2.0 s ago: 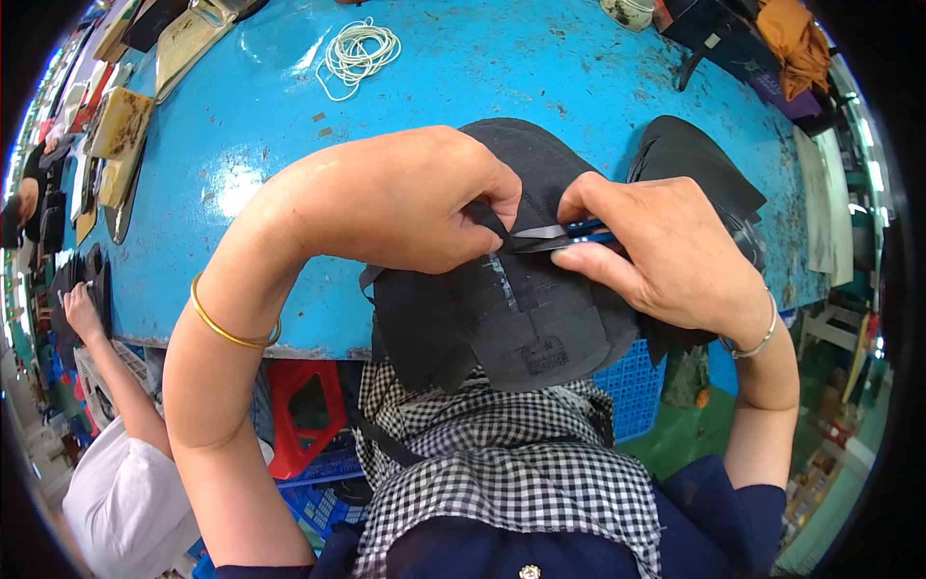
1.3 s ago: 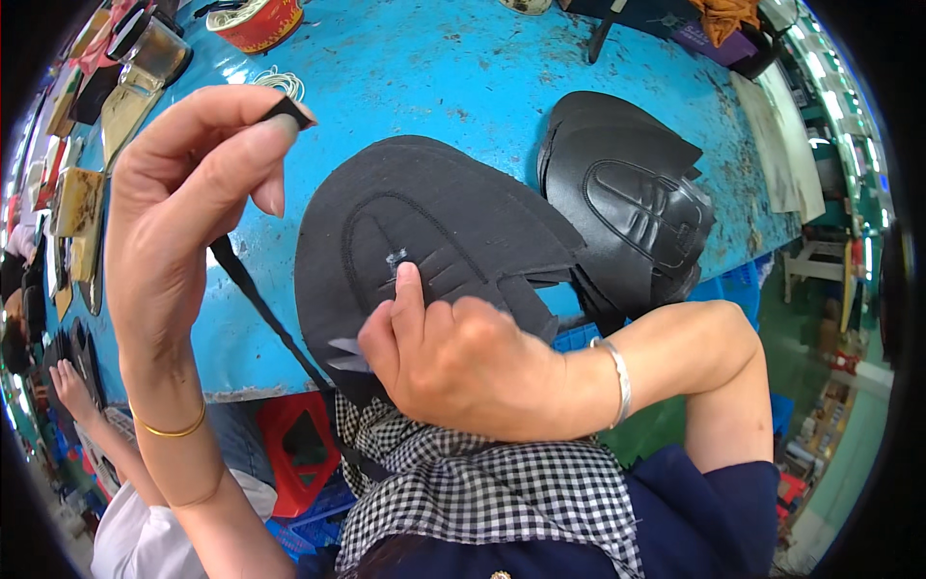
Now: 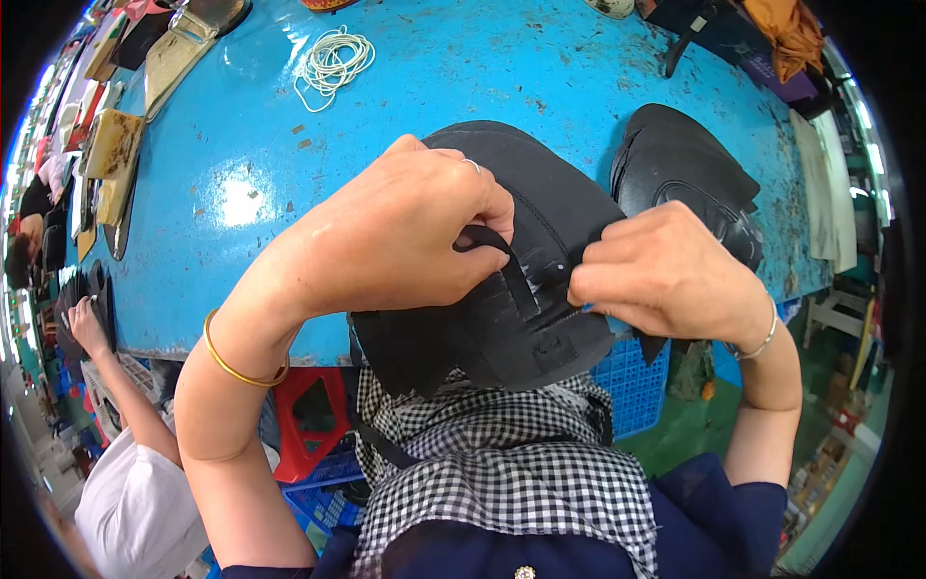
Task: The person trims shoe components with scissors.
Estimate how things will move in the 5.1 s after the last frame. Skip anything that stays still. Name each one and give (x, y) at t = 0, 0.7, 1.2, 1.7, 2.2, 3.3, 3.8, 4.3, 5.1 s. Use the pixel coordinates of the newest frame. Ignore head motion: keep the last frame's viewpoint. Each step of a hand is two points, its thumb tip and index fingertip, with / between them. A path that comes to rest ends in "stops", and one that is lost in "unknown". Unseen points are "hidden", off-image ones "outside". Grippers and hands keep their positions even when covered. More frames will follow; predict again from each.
blue-handled thread snips: (582, 305) (558, 219) (483, 328) (809, 226) (549, 290) (490, 316) (689, 255) (793, 216) (539, 242)
long black ribbon: (489, 239) (477, 219) (351, 16) (472, 264) (446, 231) (442, 142) (454, 197) (490, 267) (455, 218)
black shoe upper: hidden hidden hidden (483, 263) (483, 263) (467, 254) (636, 123) (686, 205) (686, 205)
left hand: (486, 258)/(485, 237) (472, 235)/(474, 219) (245, 65)/(282, 49) (480, 290)/(479, 275) (455, 247)/(439, 220) (424, 151)/(428, 143) (402, 206)/(393, 185) (497, 281)/(492, 267) (454, 233)/(446, 213)
right hand: (595, 303)/(602, 293) (547, 234)/(570, 206) (522, 301)/(529, 282) (795, 222)/(780, 215) (568, 286)/(568, 273) (510, 309)/(497, 262) (679, 210)/(661, 164) (779, 219)/(762, 199) (545, 247)/(549, 221)

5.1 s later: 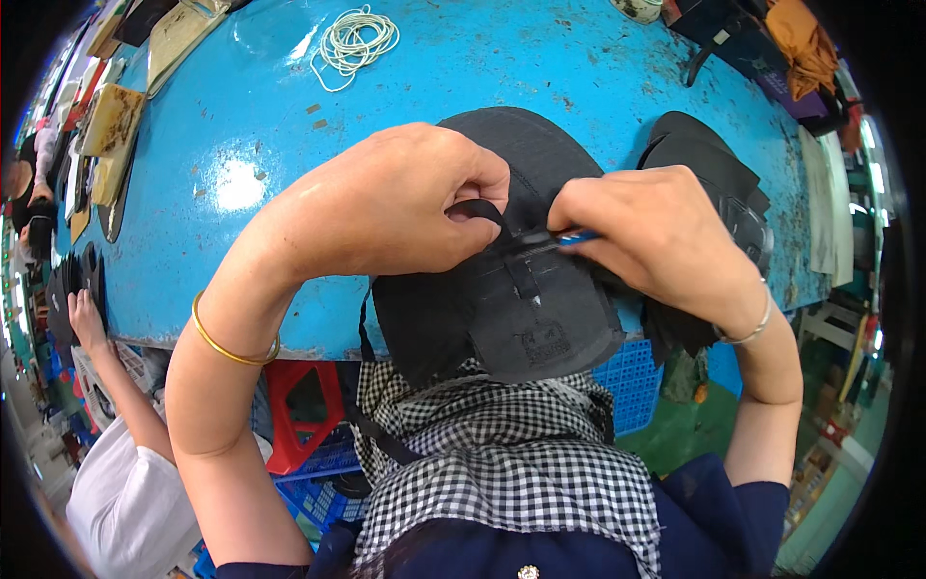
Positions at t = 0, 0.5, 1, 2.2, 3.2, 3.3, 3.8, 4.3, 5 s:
blue-handled thread snips: (564, 239) (567, 246) (479, 290) (599, 287) (558, 214) (581, 211) (532, 242) (811, 224) (587, 302)
long black ribbon: (480, 210) (467, 170) (408, 27) (508, 230) (496, 193) (484, 171) (438, 59) (505, 256) (482, 229)
black shoe upper: hidden hidden hidden (511, 255) (511, 255) (511, 255) (484, 248) (705, 206) (705, 206)
left hand: (478, 225)/(471, 204) (472, 200)/(461, 189) (293, 74)/(333, 41) (503, 252)/(500, 220) (493, 207)/(489, 189) (497, 187)/(484, 175) (280, 73)/(311, 51) (513, 292)/(511, 275) (496, 252)/(484, 229)
right hand: (570, 244)/(576, 218) (562, 272)/(578, 220) (511, 296)/(524, 280) (600, 292)/(608, 278) (555, 232)/(577, 206) (576, 230)/(600, 210) (532, 263)/(530, 216) (805, 224)/(792, 206) (591, 297)/(595, 283)

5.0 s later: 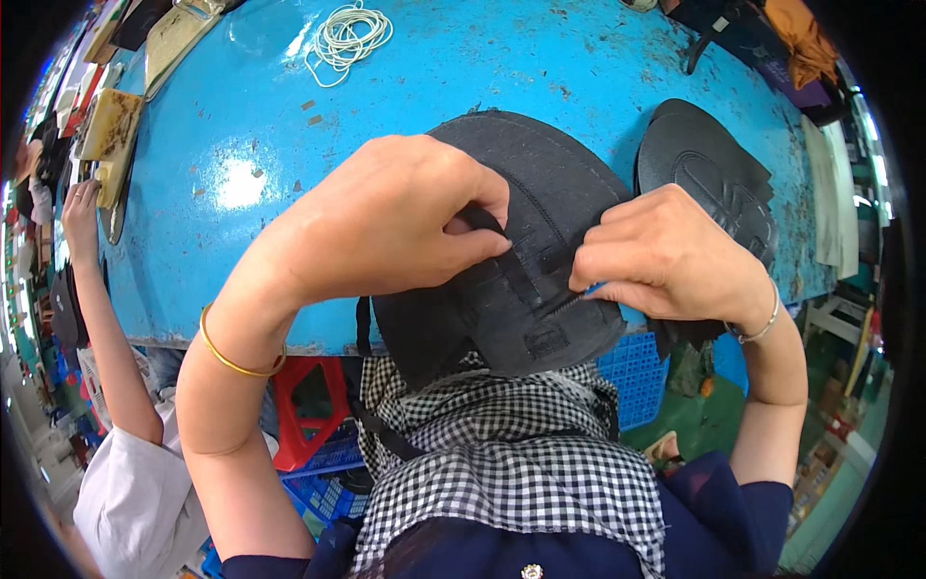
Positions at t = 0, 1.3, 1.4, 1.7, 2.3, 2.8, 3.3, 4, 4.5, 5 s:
blue-handled thread snips: (589, 292) (576, 218) (681, 215) (800, 221) (793, 206) (785, 191) (639, 242) (557, 230) (570, 193) (521, 284)
long black ribbon: (480, 220) (438, 457) (484, 501) (428, 492) (80, 435) (472, 225) (503, 231) (499, 202) (479, 185) (467, 68)
black shoe upper: (509, 253) (542, 215) (699, 98) (718, 213) (726, 202) (746, 173) stops
left hand: (495, 243)/(483, 220) (417, 449)/(367, 378) (469, 499)/(450, 468) (416, 475)/(395, 463) unknown
right hand: (593, 287)/(597, 273) (566, 235)/(559, 216) (740, 153)/(713, 156) (789, 222)/(776, 220) (710, 204)/(707, 171) (775, 186)/(756, 164) (627, 255)/(639, 244) (582, 234)/(580, 219) (555, 217)/(580, 185) (545, 266)/(530, 228)

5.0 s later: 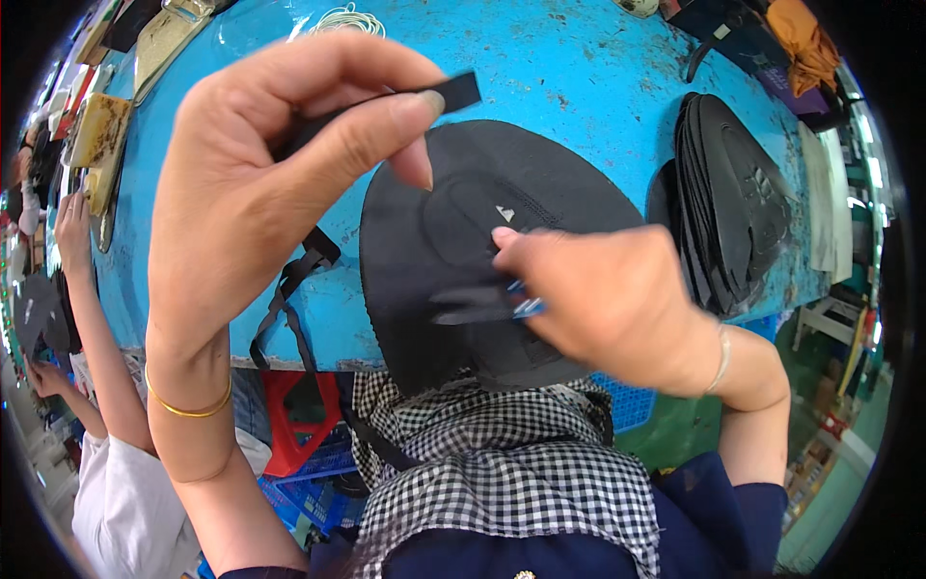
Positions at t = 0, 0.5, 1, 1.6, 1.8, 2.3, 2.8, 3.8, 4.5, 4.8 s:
blue-handled thread snips: (509, 303) (825, 207) (554, 296) (544, 222) (531, 221) (457, 320) (501, 293) hidden (666, 249) (600, 294)
long black ribbon: (451, 94) (471, 275) (460, 232) (452, 217) (450, 211) (427, 94) (435, 170) (413, 305) (523, 268) (534, 263)
black shoe upper: hidden (490, 265) (490, 265) (490, 265) (490, 265) (490, 265) (477, 264) (654, 165) (697, 184) (697, 184)
left hand: (428, 119)/(444, 112) (479, 300)/(476, 280) (466, 253)/(455, 226) (456, 243)/(456, 224) (458, 240)/(455, 222) (387, 114)/(401, 98) (378, 197)/(350, 171) (441, 333)/(442, 324) (532, 291)/(530, 277) (539, 282)/(532, 260)
right hand: (533, 284)/(517, 247) (819, 213)/(808, 195) (583, 289)/(589, 276) (542, 246)/(563, 203) (517, 245)/(538, 211) (501, 310)/(504, 284) (498, 307)/(505, 285) (708, 209)/(688, 207) (658, 258)/(659, 241) (607, 297)/(612, 283)

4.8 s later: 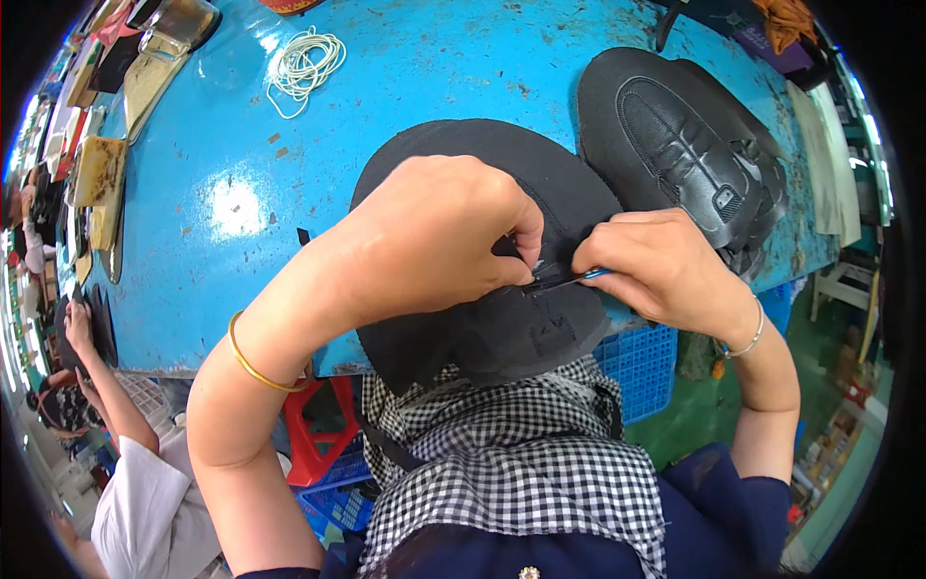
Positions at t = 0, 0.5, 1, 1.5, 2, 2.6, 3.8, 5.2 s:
blue-handled thread snips: (582, 276) (554, 258) (539, 218) (450, 329) (838, 157) (542, 290) (454, 326) (576, 277)
long black ribbon: (509, 250) (485, 216) (477, 208) (343, 108) (443, 242) (458, 242) (397, 129) (480, 253)
left hand: (515, 269)/(507, 248) (489, 234)/(483, 216) (484, 232)/(483, 214) (315, 112)/(338, 103) (464, 257)/(459, 242) (462, 249)/(452, 229) (380, 154)/(384, 142) (486, 258)/(477, 238)
right hand: (590, 280)/(592, 264) (577, 258)/(573, 244) (546, 239)/(560, 205) (504, 311)/(519, 295) (828, 158)/(813, 133) (566, 286)/(566, 273) (491, 322)/(487, 281) (584, 280)/(580, 262)

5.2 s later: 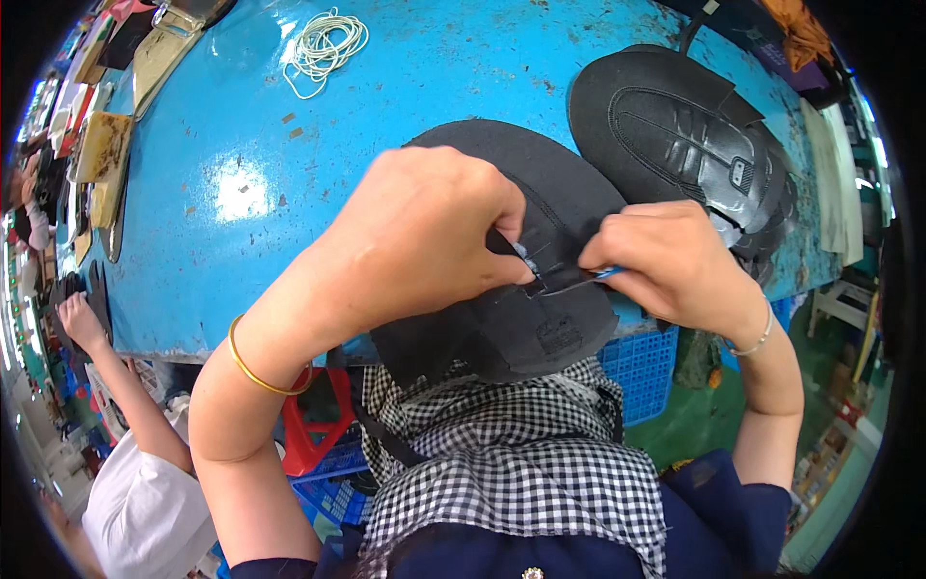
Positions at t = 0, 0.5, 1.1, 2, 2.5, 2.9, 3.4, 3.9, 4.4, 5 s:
blue-handled thread snips: (596, 275) (543, 237) (548, 269) (806, 176) (578, 287) (551, 237) (553, 269) (676, 217) (754, 183) (552, 303)
long black ribbon: (502, 246) (478, 212) (432, 157) (496, 252) (465, 223) (466, 215) (421, 165) (391, 126) (475, 279) (454, 241)
black shoe upper: hidden hidden hidden (502, 258) (502, 258) (502, 258) (502, 258) (545, 180) (673, 149) (673, 149)
left hand: (508, 251)/(499, 231) (474, 227)/(471, 205) (446, 171)/(440, 169) (506, 272)/(504, 257) (473, 243)/(462, 218) (468, 231)/(461, 214) (432, 187)/(428, 180) (350, 133)/(343, 151) (475, 297)/(477, 282) (457, 268)/(454, 245)
right hand: (603, 278)/(601, 260) (564, 238)/(568, 219) (545, 269)/(557, 240) (798, 183)/(782, 156) (596, 273)/(593, 262) (556, 238)/(559, 208) (550, 276)/(562, 234) (587, 195)/(574, 151) (753, 193)/(745, 155) (576, 301)/(574, 295)

